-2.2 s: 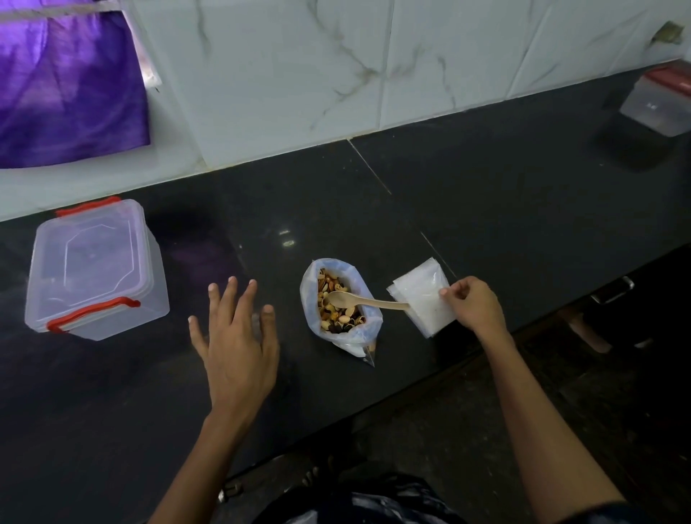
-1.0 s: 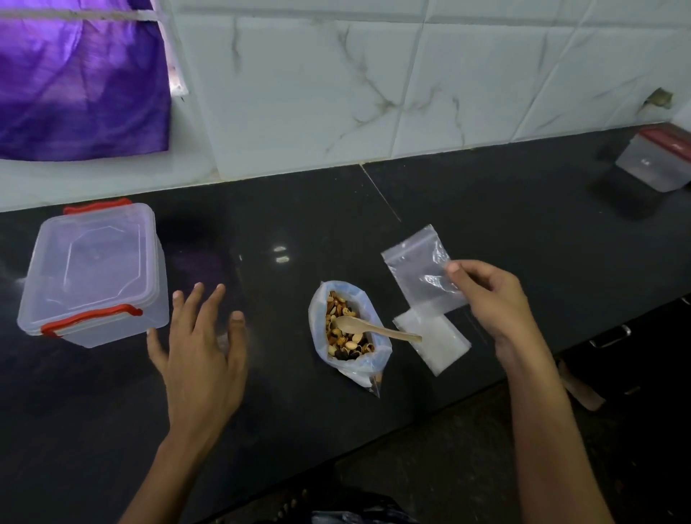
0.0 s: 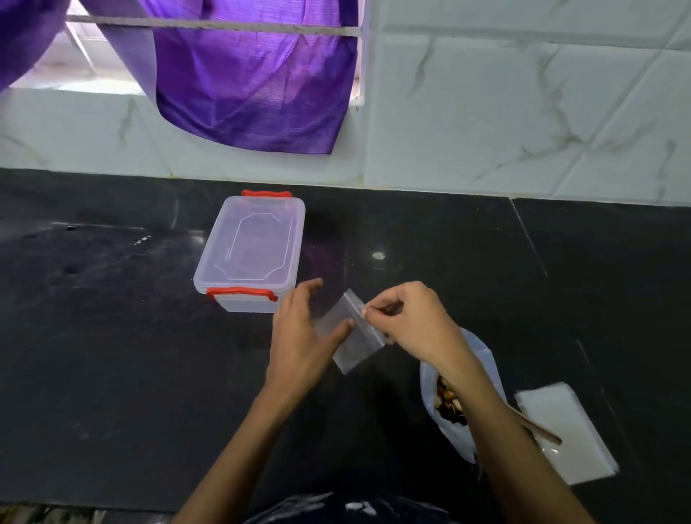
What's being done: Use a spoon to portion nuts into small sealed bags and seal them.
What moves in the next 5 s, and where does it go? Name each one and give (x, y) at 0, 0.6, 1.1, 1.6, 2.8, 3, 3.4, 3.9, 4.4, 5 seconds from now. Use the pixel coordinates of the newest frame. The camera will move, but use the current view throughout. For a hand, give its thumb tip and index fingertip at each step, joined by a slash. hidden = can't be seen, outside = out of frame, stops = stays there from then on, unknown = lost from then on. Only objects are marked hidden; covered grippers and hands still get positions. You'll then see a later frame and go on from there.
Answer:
small clear zip bag: (349, 331) (355, 346) (354, 350) (353, 343) (355, 326) (356, 339) (367, 347) (369, 344) (368, 342) (360, 358)
left hand: (351, 317)/(328, 281) (350, 328)/(359, 331) (355, 340)/(357, 339) (352, 326)/(348, 332) (359, 343)/(347, 286) (363, 384)/(353, 282) (358, 371)/(365, 317) (339, 340)/(336, 323) (358, 385)/(347, 293) (394, 386)/(383, 324)
right hand: (364, 308)/(357, 311) (351, 339)/(352, 345) (350, 346)/(356, 336) (360, 349)/(353, 354) (368, 334)/(357, 326) (371, 343)/(355, 344) (385, 352)/(373, 353) (379, 355)/(362, 348) (374, 359)/(366, 365) (370, 345)/(361, 337)

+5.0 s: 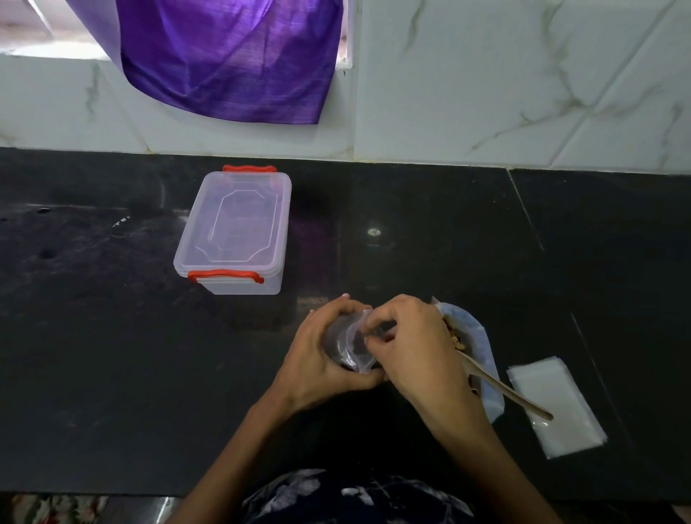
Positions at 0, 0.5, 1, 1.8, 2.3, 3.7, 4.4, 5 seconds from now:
small clear zip bag: (350, 340) (355, 342) (362, 348) (410, 357) (413, 363) (415, 378) (418, 379) (407, 378)
wooden spoon: (497, 384) (497, 384) (485, 376) (482, 343) (490, 365) (482, 389) (481, 375) (499, 375)
left hand: (385, 368)/(373, 305) (385, 368)/(364, 309) (402, 381)/(365, 323) (440, 384)/(418, 335) (439, 386)/(423, 345) (444, 392)/(415, 356) (448, 393)/(417, 359) (445, 396)/(412, 351)
right hand: (360, 327)/(351, 318) (383, 324)/(374, 317) (486, 385)/(490, 371) (477, 350)/(477, 348) (494, 350)/(491, 368) (488, 385)/(477, 389) (475, 366)/(468, 370) (514, 367)/(503, 373)

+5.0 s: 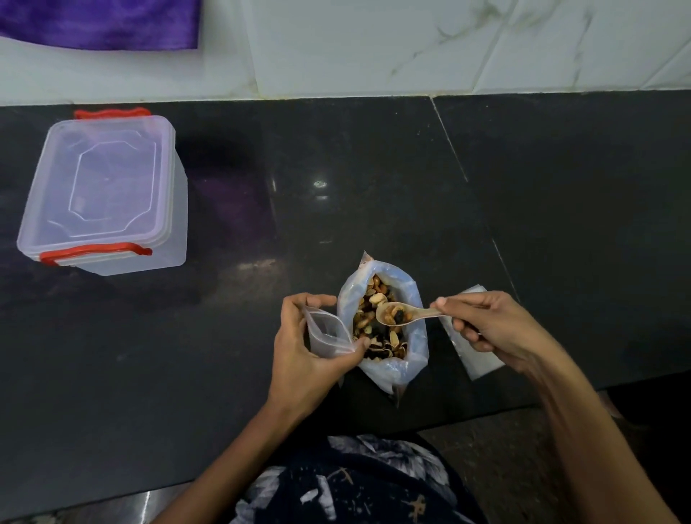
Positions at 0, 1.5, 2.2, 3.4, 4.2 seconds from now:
small clear zip bag: (327, 333) (307, 321) (327, 316) (322, 317) (309, 318)
wooden spoon: (423, 313) (424, 313) (409, 311) (428, 332) (361, 309)
left hand: (368, 344)/(329, 305) (341, 336)/(310, 284) (349, 331)/(333, 288) (353, 331)/(329, 282) (344, 320)/(315, 263)
right hand: (436, 303)/(427, 310) (428, 307)/(421, 299) (402, 307)/(396, 311) (431, 323)/(424, 329) (358, 305)/(348, 299)

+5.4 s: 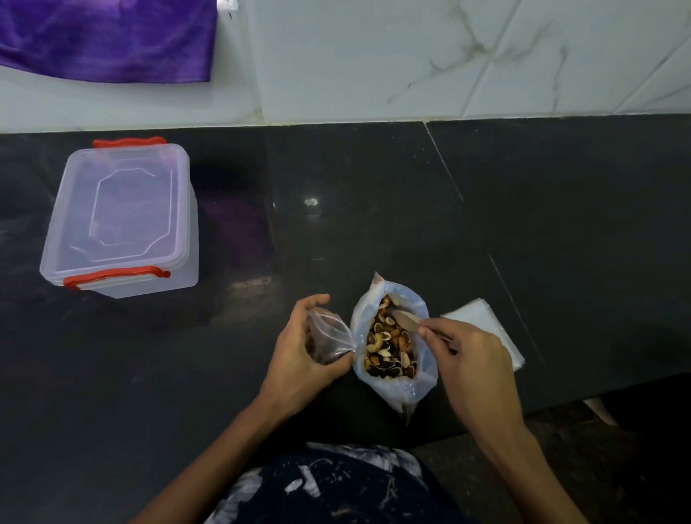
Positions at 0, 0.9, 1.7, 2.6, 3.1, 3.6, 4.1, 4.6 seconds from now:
small clear zip bag: (329, 336) (333, 339) (322, 339) (320, 337) (301, 331) (265, 379) (262, 381) (256, 354)
wooden spoon: (423, 327) (422, 346) (385, 328) (428, 326) (404, 360) stops
left hand: (357, 356)/(333, 298) (358, 358)/(335, 303) (360, 346)/(328, 283) (323, 325)/(312, 285) (280, 299)/(260, 273) (274, 327)/(236, 285) (268, 322)/(225, 269) (250, 309)/(256, 323)
right hand: (419, 329)/(413, 321) (427, 337)/(418, 343) (391, 321)/(380, 318) (453, 312)/(441, 330) (390, 310)/(398, 282) (283, 306)/(281, 317) (265, 321)/(260, 332) (275, 296)/(266, 310)

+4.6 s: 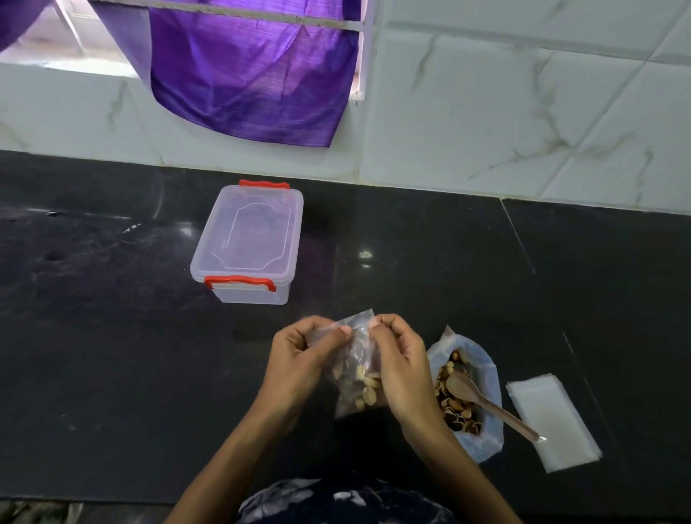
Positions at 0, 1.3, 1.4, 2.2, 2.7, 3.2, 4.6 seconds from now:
small clear zip bag: (354, 365) (336, 335) (339, 330) (337, 242) (328, 236) stops
left hand: (347, 328)/(347, 342) (320, 319)/(329, 333) (316, 318)/(326, 329) (327, 263)/(319, 249) (328, 263)/(319, 240) (357, 294)/(341, 262) (371, 324)/(361, 286)
right hand: (368, 322)/(358, 333) (350, 334)/(349, 326) (353, 332)/(352, 323) (351, 256)/(352, 239) (343, 249)/(343, 231) (415, 294)/(407, 275) (595, 330)/(592, 314)

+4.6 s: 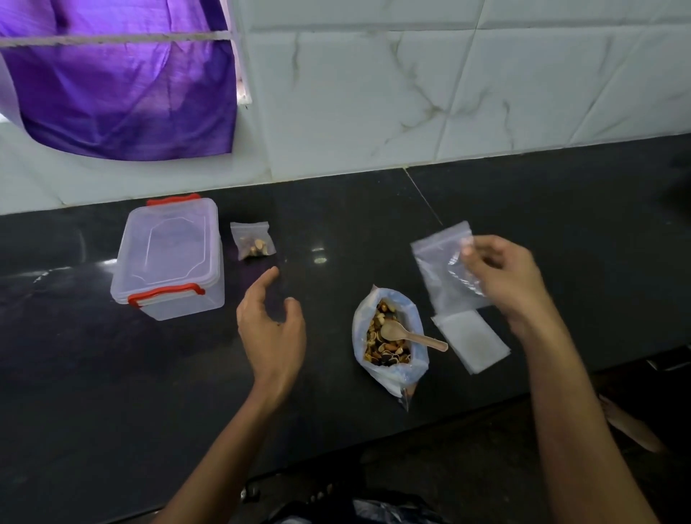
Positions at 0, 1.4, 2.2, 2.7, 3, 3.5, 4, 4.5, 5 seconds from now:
small clear zip bag: (450, 269) (302, 298) (291, 293) (289, 303) (287, 298) (288, 305) (299, 310) (286, 316) (312, 321)
wooden spoon: (413, 337) (413, 337) (413, 337) (413, 337) (413, 337) (413, 337) (413, 337) (408, 330) (402, 324)
left hand: (290, 294)/(274, 264) (287, 292)/(290, 284) (278, 298)/(270, 288) (278, 305)/(281, 302) (280, 296)/(279, 296) (290, 343)/(272, 257) (292, 333)/(291, 290) (309, 320)/(291, 288) (337, 336)/(306, 284)
right hand: (461, 248)/(459, 237) (284, 300)/(280, 298) (281, 302)/(282, 306) (296, 290)/(294, 283) (295, 293)/(281, 287) (288, 310)/(282, 301) (314, 306)/(302, 304) (305, 299)/(299, 291) (411, 343)/(413, 322)

